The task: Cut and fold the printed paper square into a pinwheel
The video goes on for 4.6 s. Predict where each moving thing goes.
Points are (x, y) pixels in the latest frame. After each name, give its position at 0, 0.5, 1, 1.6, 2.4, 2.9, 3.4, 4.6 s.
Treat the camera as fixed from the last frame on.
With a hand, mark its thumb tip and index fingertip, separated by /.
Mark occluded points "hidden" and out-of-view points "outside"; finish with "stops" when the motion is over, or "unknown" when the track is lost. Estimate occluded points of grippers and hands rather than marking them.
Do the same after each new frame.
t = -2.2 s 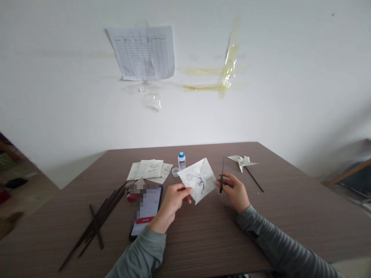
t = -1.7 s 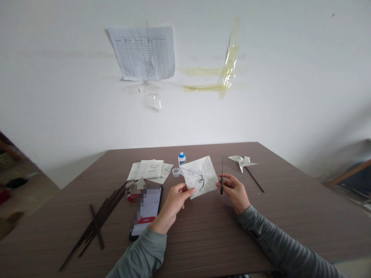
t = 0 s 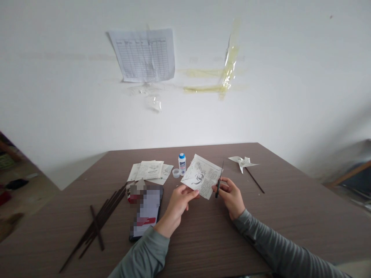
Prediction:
printed paper square: (202, 176) (200, 177) (190, 170) (183, 166) stops
black-handled scissors: (219, 182) (218, 184) (214, 186) (209, 201) (206, 202) stops
left hand: (201, 191)/(197, 189) (201, 191)/(197, 190) (194, 184)/(187, 187) (187, 180)/(182, 183) stops
right hand: (209, 185)/(217, 181) (208, 186)/(215, 182) (208, 189)/(209, 184) (201, 201)/(201, 201) (199, 208)/(201, 208) stops

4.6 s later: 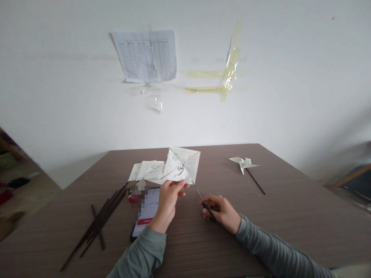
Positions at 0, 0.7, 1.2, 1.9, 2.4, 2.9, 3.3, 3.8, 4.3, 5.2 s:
printed paper square: (182, 164) (184, 166) (184, 165) (185, 165) (185, 166) (186, 166) stops
left hand: (189, 179)/(180, 182) (190, 179)/(181, 183) (188, 180)/(182, 183) (189, 180)/(182, 184) (189, 181)/(183, 184) (188, 182)/(184, 184) (189, 182)/(184, 184) (190, 182)/(184, 184) stops

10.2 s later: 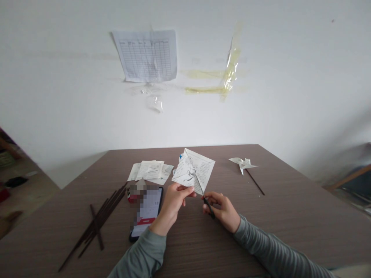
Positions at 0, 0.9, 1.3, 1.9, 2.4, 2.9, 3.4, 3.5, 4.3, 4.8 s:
printed paper square: (194, 171) (194, 171) (194, 171) (193, 172) (191, 172) (195, 188) (196, 189) (197, 189) (199, 193) (200, 193)
black-handled scissors: (204, 196) (204, 196) (204, 197) (205, 197) (209, 203) (213, 200) (215, 189) (215, 187) (199, 184) (200, 185)
left hand: (196, 187)/(192, 190) (197, 188)/(191, 190) (197, 187)/(191, 190) (195, 187)/(190, 188) (193, 189)/(189, 187) (192, 197)/(190, 197) (187, 199)/(191, 193) (188, 200)/(192, 194) (192, 202)/(196, 195) (192, 202)/(197, 196)

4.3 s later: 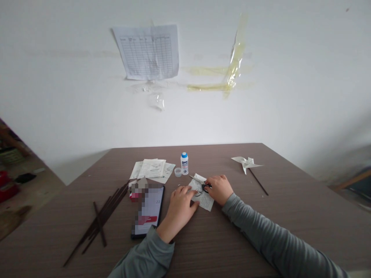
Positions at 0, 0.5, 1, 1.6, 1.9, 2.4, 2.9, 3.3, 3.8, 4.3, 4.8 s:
black-handled scissors: (202, 184) (203, 185) (199, 187) (197, 189) (193, 187) (178, 182) (180, 177) (181, 177) (177, 180) stops
left hand: (194, 202)/(198, 194) (194, 202)/(199, 196) (195, 203)/(202, 193) (191, 198)/(198, 202) (179, 197)/(187, 202) (165, 187)/(171, 193) (166, 182)/(170, 188) (166, 182)/(170, 187) (176, 173)/(178, 171) unknown
right hand: (205, 187)/(205, 188) (215, 188)/(210, 188) (211, 191)/(206, 193) (205, 193)/(202, 189) (209, 195)/(205, 189) (208, 197)/(205, 190) (209, 196)/(205, 190) (209, 196)/(205, 190) (209, 197)/(205, 191) (207, 198)/(204, 191) (206, 188)/(205, 186)

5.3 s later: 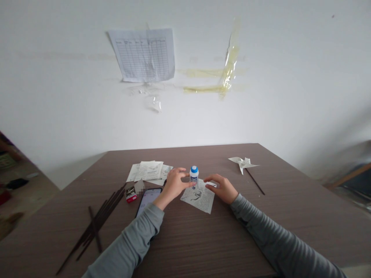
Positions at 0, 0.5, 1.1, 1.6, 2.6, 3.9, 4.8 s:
white glue bottle with blue top: (194, 177) (194, 177) (203, 170) (208, 171) (215, 169) (205, 178) (203, 180)
left hand: (193, 183)/(192, 177) (184, 199)/(189, 198) (181, 200)/(187, 196) (182, 199)/(189, 193) (191, 206)/(193, 195) (191, 205)/(195, 197) (190, 205)/(195, 198)
right hand: (204, 186)/(202, 184) (198, 191)/(189, 184) (205, 181)/(196, 174) (211, 178)/(203, 173) (216, 170)/(215, 163) (199, 184)/(206, 187) (199, 186)/(206, 187)

